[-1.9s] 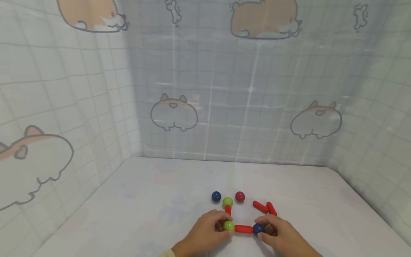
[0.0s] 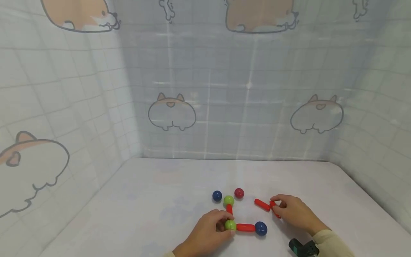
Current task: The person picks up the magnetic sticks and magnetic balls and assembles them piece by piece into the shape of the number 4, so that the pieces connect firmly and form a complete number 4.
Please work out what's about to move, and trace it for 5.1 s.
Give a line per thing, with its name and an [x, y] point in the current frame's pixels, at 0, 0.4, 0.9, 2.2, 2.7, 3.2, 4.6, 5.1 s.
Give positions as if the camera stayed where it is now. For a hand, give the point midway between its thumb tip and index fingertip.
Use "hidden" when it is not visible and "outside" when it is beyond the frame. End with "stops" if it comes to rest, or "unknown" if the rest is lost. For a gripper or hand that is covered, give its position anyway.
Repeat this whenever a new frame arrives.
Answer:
red magnetic stick: [275, 209] [277, 211] [270, 207] [259, 212] [258, 213] [258, 213] [259, 210] [256, 215]
right hand: [268, 208] [269, 208] [264, 203] [251, 207] [251, 209] [250, 210] [252, 206] [250, 212]

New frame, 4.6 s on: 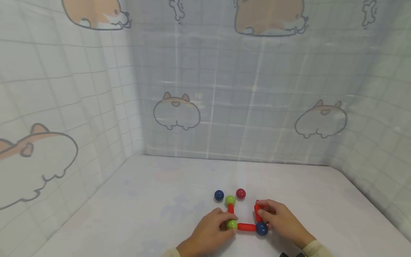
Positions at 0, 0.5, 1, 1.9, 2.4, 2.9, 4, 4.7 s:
red magnetic stick: [258, 213] [255, 219] stops
red magnetic ball: [241, 193] [241, 193] [241, 193] [241, 193] [241, 193] [243, 202] [247, 202] [254, 205]
left hand: [233, 230] [229, 235] [226, 230] [224, 210] [232, 198] [238, 203] [241, 205] [248, 207]
right hand: [251, 210] [249, 216] [249, 217] [251, 223] stops

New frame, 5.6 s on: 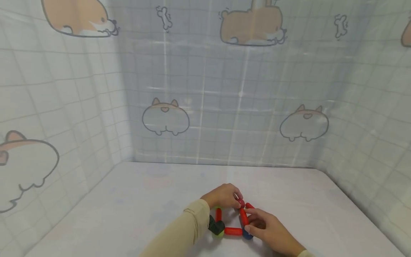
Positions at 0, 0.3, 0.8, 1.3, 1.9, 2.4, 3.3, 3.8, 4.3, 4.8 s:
left hand: [236, 207] [236, 207] [235, 208] [233, 200] [220, 219] [221, 228] [221, 228] [222, 229] stops
right hand: [240, 220] [240, 220] [239, 221] [240, 222] [239, 229] [238, 227] [244, 222] [259, 211] [255, 214] [252, 214]

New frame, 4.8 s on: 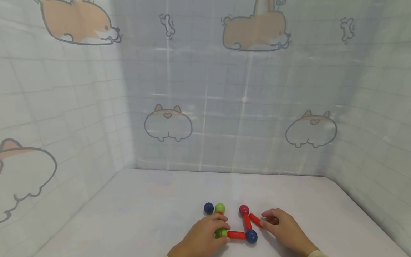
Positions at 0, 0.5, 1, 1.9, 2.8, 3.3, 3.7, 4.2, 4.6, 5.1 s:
red magnetic stick: [256, 221] [253, 220] [252, 219] [256, 217] [266, 240] [263, 245] [260, 246] [257, 245] stops
right hand: [256, 224] [249, 226] [247, 224] [245, 220] [253, 235] [253, 243] [250, 246] [249, 246] [247, 244] [248, 242]

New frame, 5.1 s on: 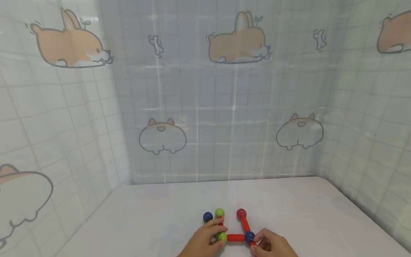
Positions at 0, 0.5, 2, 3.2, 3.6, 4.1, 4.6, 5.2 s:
dark blue magnetic ball: [207, 217] [207, 217] [207, 213] [202, 215] [207, 222] [218, 227] [233, 241] outside
left hand: [223, 241] [222, 241] [205, 219] [199, 216] [203, 222] [217, 225] [232, 243] outside
right hand: [246, 248] [247, 248] [240, 231] [240, 230] [240, 231] [241, 231] [243, 233] [243, 238]

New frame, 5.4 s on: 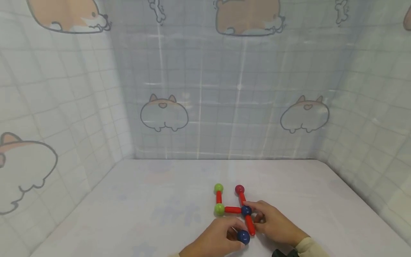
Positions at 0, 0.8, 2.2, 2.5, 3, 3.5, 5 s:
right hand: [240, 218] [240, 216] [237, 210] [238, 212] [239, 217] stops

